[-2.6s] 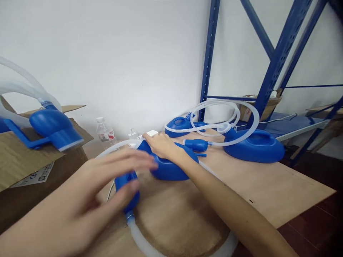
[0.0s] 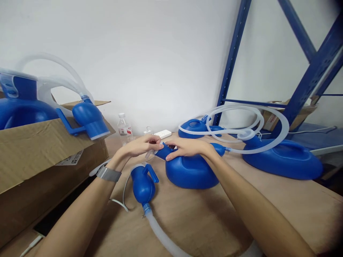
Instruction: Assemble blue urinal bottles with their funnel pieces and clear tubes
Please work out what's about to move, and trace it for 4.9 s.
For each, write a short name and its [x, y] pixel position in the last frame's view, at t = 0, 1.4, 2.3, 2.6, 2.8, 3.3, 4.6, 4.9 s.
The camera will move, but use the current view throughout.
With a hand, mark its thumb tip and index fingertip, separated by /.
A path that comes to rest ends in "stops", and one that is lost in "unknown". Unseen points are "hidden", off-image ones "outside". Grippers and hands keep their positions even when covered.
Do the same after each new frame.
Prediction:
blue urinal bottle: [190, 171] [201, 172] stops
blue funnel piece with handle: [143, 185] [143, 185] [152, 182] [151, 178] [152, 170] [153, 159] [157, 150] [159, 150]
clear tube with end cap: [165, 238] hidden [206, 231] stops
translucent lid with strap: [138, 166] hidden [149, 162] [148, 155] [148, 149] hidden [145, 135] [147, 134]
right hand: [166, 160]/[161, 151] [137, 184]/[141, 170] [141, 177]/[151, 162] [149, 168]/[149, 162] [152, 159]/[149, 148] [153, 151]/[153, 135] [153, 157]/[153, 135] [152, 159]/[152, 136]

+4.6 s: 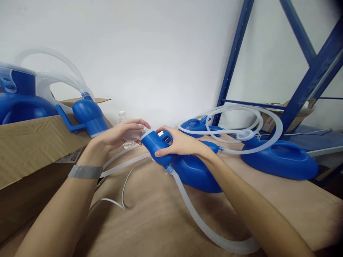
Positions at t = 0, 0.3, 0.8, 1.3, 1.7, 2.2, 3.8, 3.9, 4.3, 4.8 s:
blue funnel piece with handle: [158, 148] [159, 149] [166, 149] [168, 151] [170, 164] [173, 160] [176, 152] [175, 151] [173, 156] [165, 126]
translucent lid with strap: [146, 133] [148, 133] [145, 134] [147, 134] [157, 132] [159, 142] hidden [149, 183] stops
white plastic ring: hidden hidden [155, 139] [156, 139] hidden hidden [173, 132] [172, 131] [168, 135] [146, 113]
left hand: [147, 126]/[149, 127] [151, 141]/[154, 131] [155, 146]/[154, 130] [157, 145]/[155, 131] [169, 142]/[169, 128] [169, 151]/[166, 136] unknown
right hand: [154, 156]/[154, 134] [153, 157]/[153, 135] [166, 160]/[159, 137] [169, 160]/[161, 136] [156, 153]/[159, 130] [161, 161]/[157, 145] [162, 146]/[162, 118] [162, 146]/[163, 116] [161, 152]/[170, 101] [164, 142]/[176, 97]

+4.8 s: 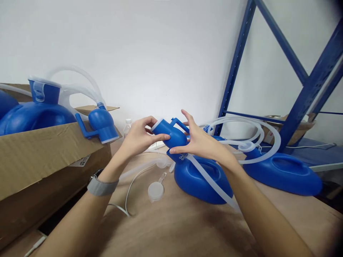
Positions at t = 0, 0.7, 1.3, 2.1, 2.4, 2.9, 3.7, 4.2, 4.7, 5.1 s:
blue funnel piece with handle: [171, 136] [171, 140] [171, 141] [181, 130] [185, 124] [178, 121] [176, 121] [167, 125] [159, 126] [163, 129]
clear tube with end cap: [214, 186] [214, 186] [214, 186] [214, 186] [214, 186] [150, 154] [150, 151] [167, 148] [221, 148] [242, 151]
white plastic ring: [157, 125] [158, 138] [158, 140] [174, 190] [173, 200] [166, 193] stops
left hand: [171, 135]/[160, 130] [167, 130]/[162, 136] [168, 136]/[156, 141] [175, 207]/[165, 198] [171, 220]/[170, 203] [197, 150]/[184, 162] [191, 154]/[185, 166] [181, 132]/[166, 116] [159, 116]/[152, 116] [162, 125]/[155, 111]
right hand: [170, 151]/[181, 110] [172, 146]/[169, 132] [172, 146]/[164, 131] [176, 140]/[179, 121] [178, 132]/[181, 116] [173, 126]/[180, 109] [173, 126]/[178, 109] [173, 126]/[170, 113] [165, 139]/[166, 126] [181, 153]/[164, 141]

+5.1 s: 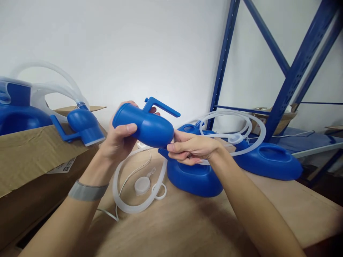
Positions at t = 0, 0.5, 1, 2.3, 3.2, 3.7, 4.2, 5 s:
blue funnel piece with handle: [146, 126] [141, 121] [138, 118] [148, 138] [162, 133] [174, 172] [177, 162] [178, 171]
clear tube with end cap: [225, 144] [213, 143] [198, 141] [204, 154] [215, 182] [149, 152] stops
white plastic ring: [159, 191] [159, 191] [159, 191] [159, 191] [159, 191] [159, 191] [159, 191] [158, 173]
left hand: [142, 122]/[137, 108] [139, 103]/[131, 110] [126, 100]/[124, 101] [141, 115]/[129, 133] [157, 116]/[152, 117] [167, 163]/[162, 162] [170, 194]/[164, 171] [159, 175]/[159, 163]
right hand: [165, 150]/[150, 139] [165, 142]/[162, 142] [159, 144]/[155, 146] [171, 156]/[166, 157] [160, 180]/[159, 159] [185, 146]/[170, 153] [185, 170]/[177, 145] [186, 170]/[177, 159]

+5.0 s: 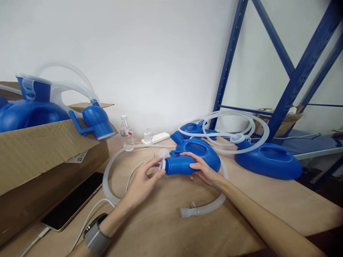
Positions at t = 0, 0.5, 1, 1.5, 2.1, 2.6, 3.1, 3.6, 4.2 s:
blue funnel piece with handle: [181, 166] [181, 171] [182, 171] [183, 172] [182, 176] [183, 168] [180, 170] stops
translucent lid with strap: hidden hidden hidden hidden hidden hidden [152, 176] [163, 174] [164, 173]
white plastic ring: [162, 166] [167, 171] [168, 173] [168, 174] [170, 180] [169, 170] [167, 172] [165, 173] hidden
left hand: [164, 168]/[163, 158] [172, 178]/[168, 162] [173, 182]/[171, 162] [171, 182]/[172, 163] [170, 189]/[173, 169] [166, 186]/[165, 160] [160, 177]/[158, 170] [171, 173]/[165, 164] [168, 179]/[165, 159]
right hand: [188, 165]/[180, 155] [181, 176]/[175, 161] [183, 177]/[176, 162] [184, 178]/[177, 163] [182, 179]/[176, 168] [182, 179]/[178, 159] [180, 181]/[176, 159] [178, 186]/[175, 162] [178, 182]/[175, 161]

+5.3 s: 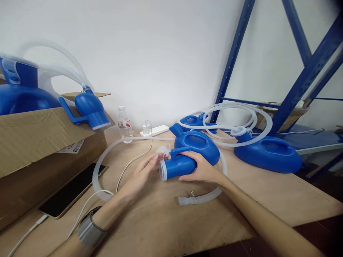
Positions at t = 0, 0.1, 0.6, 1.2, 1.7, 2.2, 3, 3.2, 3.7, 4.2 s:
blue funnel piece with handle: [179, 166] [176, 170] [172, 175] [175, 179] [173, 173] [172, 175] [174, 181] [175, 183] [174, 185] [177, 176]
translucent lid with strap: [163, 170] [160, 175] [158, 184] [165, 190] [164, 179] [160, 183] [166, 190] [167, 192] [167, 194] [169, 183]
left hand: [160, 155]/[165, 156] [161, 154]/[163, 162] [165, 162]/[158, 170] [167, 167]/[161, 175] [163, 159]/[169, 166] [169, 163]/[159, 176] [172, 169]/[168, 172] [172, 171]/[169, 174] [172, 171]/[170, 174] [178, 187]/[175, 165]
right hand: [177, 180]/[173, 153] [175, 184]/[170, 157] [172, 189]/[166, 161] [166, 179]/[165, 165] [169, 164]/[167, 160] [168, 170]/[163, 163] [171, 168]/[168, 168] [172, 169]/[170, 172] [172, 173]/[172, 178] [173, 164]/[173, 168]

